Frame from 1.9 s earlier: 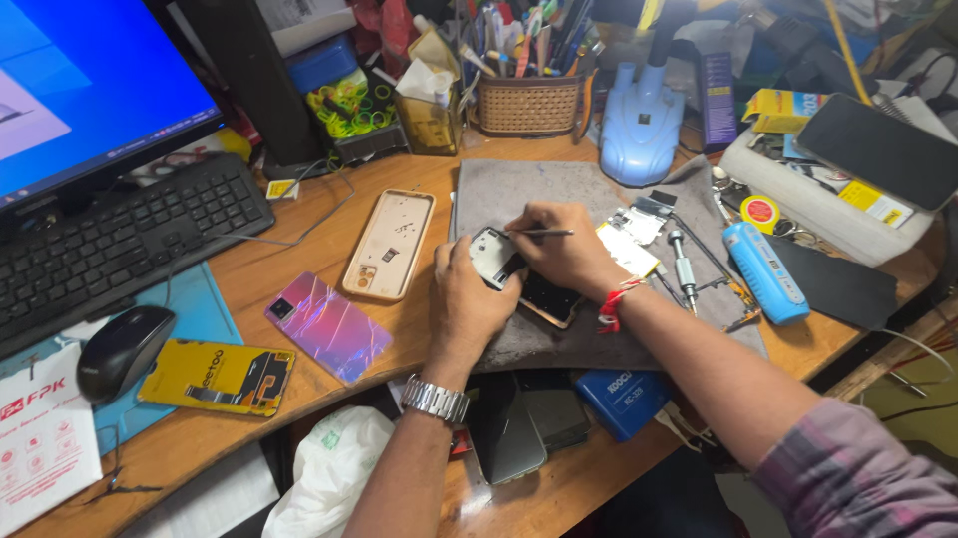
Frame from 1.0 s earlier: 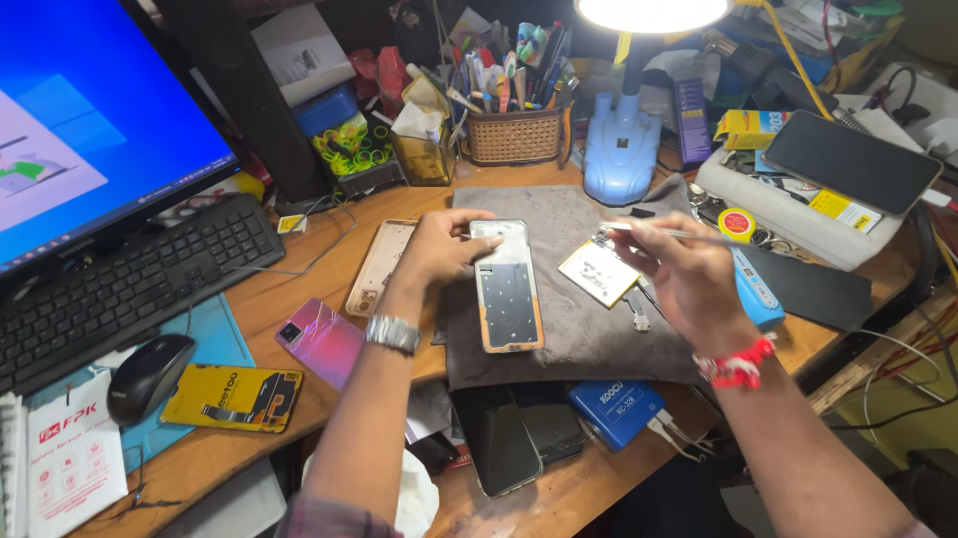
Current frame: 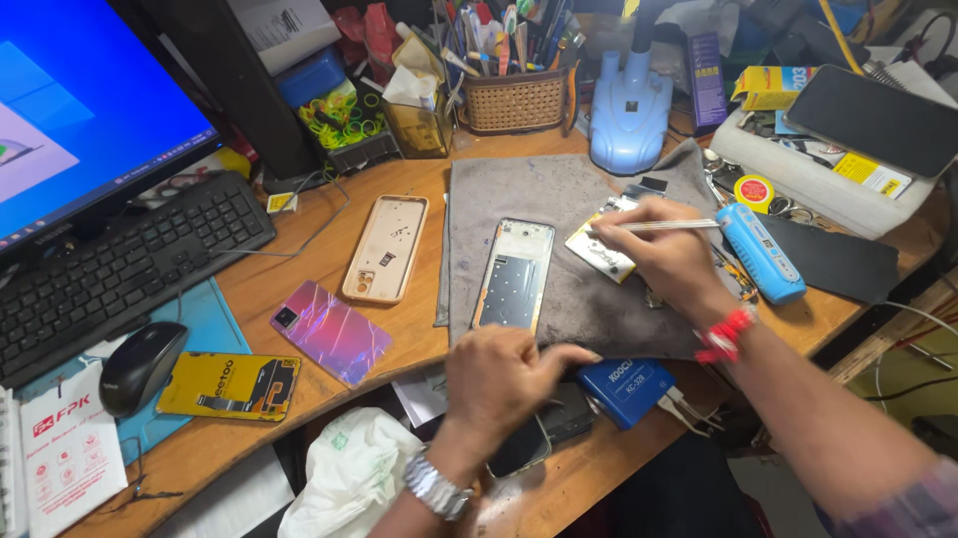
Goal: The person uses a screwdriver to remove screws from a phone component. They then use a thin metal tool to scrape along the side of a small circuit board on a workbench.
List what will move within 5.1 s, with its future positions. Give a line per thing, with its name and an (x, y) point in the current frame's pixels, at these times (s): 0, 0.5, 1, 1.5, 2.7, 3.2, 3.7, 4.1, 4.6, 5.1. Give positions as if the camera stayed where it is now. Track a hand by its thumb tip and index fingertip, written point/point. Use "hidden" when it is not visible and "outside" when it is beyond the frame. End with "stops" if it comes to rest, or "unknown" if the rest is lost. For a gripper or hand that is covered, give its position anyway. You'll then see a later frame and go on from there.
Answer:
opened phone chassis: (513, 279) (517, 275) (518, 283) (517, 281) (515, 279) (516, 282) (515, 279) (544, 274) (516, 283) (516, 280)
thin metal scraping tool: (659, 226) (608, 218) (605, 226) (600, 222) (548, 201) (536, 213) (560, 196) (660, 191) (639, 271) (623, 272)
left hand: (558, 340)/(521, 370) (552, 295)/(512, 254) (548, 297)/(513, 259) (548, 295)/(512, 256) (547, 295)/(512, 257) (547, 296)/(511, 262) (551, 296)/(517, 263) (523, 306)/(545, 249) (531, 290)/(487, 248) (554, 298)/(485, 252)
right hand: (606, 232)/(607, 229) (569, 224)/(578, 226) (570, 233)/(577, 230) (557, 231)/(568, 229) (518, 219)/(521, 218) (510, 229)/(516, 225) (522, 217)/(524, 214) (608, 204)/(612, 198) (605, 274)/(602, 262) (585, 273)/(585, 263)

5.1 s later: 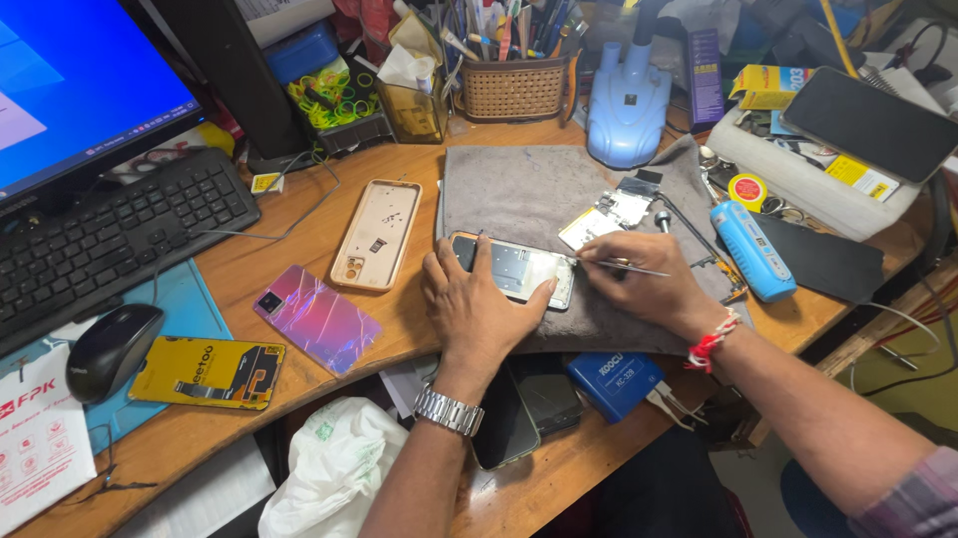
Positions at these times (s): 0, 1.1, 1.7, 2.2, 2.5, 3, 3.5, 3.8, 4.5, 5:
thin metal scraping tool: (621, 266) (610, 265) (603, 268) (600, 263) (653, 258) (616, 280) (600, 279) (628, 271) (605, 282) (628, 263)
right hand: (582, 266)/(583, 255) (573, 265)/(572, 251) (567, 267)/(576, 259) (572, 260)/(572, 248) (606, 261)/(606, 251) (590, 278)/(593, 268) (575, 279)/(573, 266) (594, 270)/(597, 259) (578, 276)/(580, 267) (590, 261)/(596, 256)

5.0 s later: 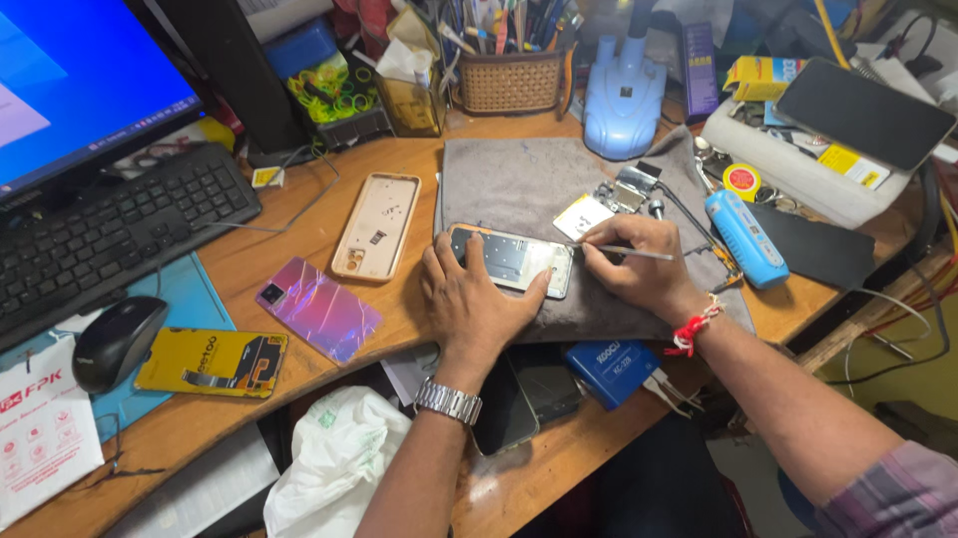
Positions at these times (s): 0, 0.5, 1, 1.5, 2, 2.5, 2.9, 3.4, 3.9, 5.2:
thin metal scraping tool: (624, 251) (631, 247) (629, 249) (622, 250) (574, 240) (543, 232) (517, 225) (498, 218) (496, 198) (635, 268)
left hand: (546, 279)/(471, 237) (547, 278)/(472, 234) (547, 278)/(473, 237) (546, 277)/(471, 237) (542, 277)/(473, 235) (540, 279)/(469, 236) (541, 284)/(471, 233) (544, 283)/(465, 230) (544, 280)/(464, 235) (441, 354)/(433, 383)
right hand: (587, 249)/(593, 244) (591, 248)/(597, 246) (592, 248)/(599, 246) (583, 247)/(590, 246) (546, 243)/(550, 236) (517, 241)/(517, 231) (496, 230)/(499, 223) (475, 229)/(477, 221) (467, 219)/(471, 220) (585, 259)/(569, 249)

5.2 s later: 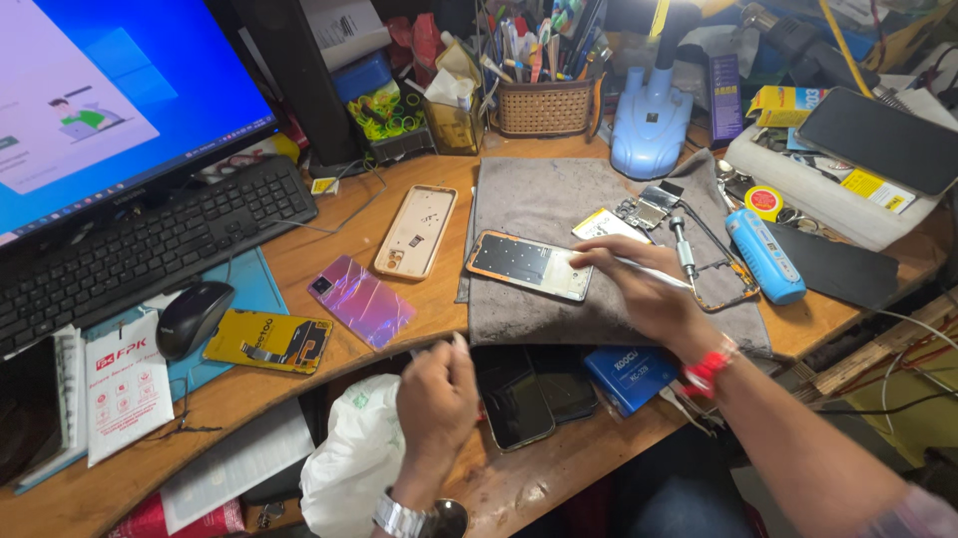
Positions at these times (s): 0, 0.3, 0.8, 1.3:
opened phone chassis: (528, 266) (527, 267) (554, 280) (543, 276)
thin metal scraping tool: (641, 269) (568, 274) (615, 276) (639, 200)
left hand: (464, 343)/(456, 370) (494, 342)/(475, 355) (541, 281)/(497, 261) (574, 295)/(523, 244)
right hand: (594, 260)/(581, 252) (533, 301)/(549, 258) (568, 278)/(604, 252) (607, 203)/(598, 204)

